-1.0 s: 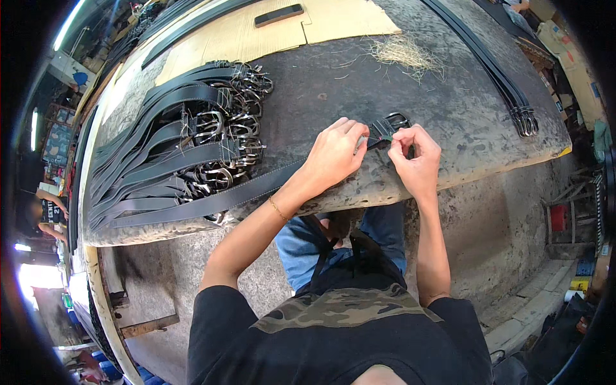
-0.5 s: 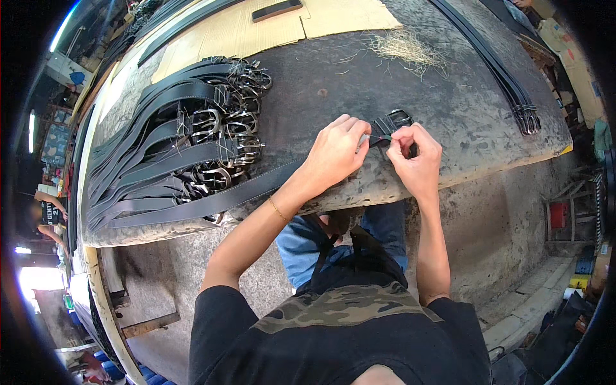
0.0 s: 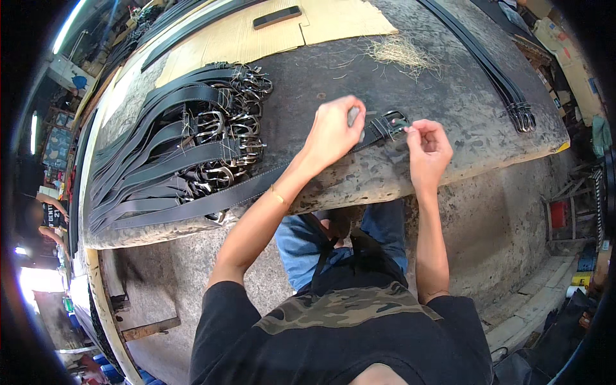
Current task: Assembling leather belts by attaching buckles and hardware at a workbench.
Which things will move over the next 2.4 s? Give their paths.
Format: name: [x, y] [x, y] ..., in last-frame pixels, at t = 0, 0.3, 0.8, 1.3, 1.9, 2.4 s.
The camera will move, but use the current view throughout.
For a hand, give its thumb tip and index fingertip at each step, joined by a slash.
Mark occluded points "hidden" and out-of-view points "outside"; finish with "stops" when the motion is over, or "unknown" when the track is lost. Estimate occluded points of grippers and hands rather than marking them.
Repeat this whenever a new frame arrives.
black leather belt with metal buckle: [258, 185] [258, 185] [265, 184] [274, 184] [266, 189] [253, 194]
small thin green tool: [401, 129] [421, 112] [485, 152] [473, 158] [492, 162] [468, 194]
small gray hand tool: [354, 117] [348, 66] [346, 151] [346, 151] [357, 144] [347, 118]
left hand: [362, 114]/[361, 108] [363, 71]/[349, 62] [360, 168]/[372, 152] [363, 169]/[371, 152] [376, 147]/[365, 143] [391, 134]/[389, 128]
right hand: [405, 130]/[409, 128] [427, 122]/[428, 113] [481, 159]/[486, 156] [480, 165]/[482, 162] [500, 171]/[503, 172] [474, 199]/[477, 201]

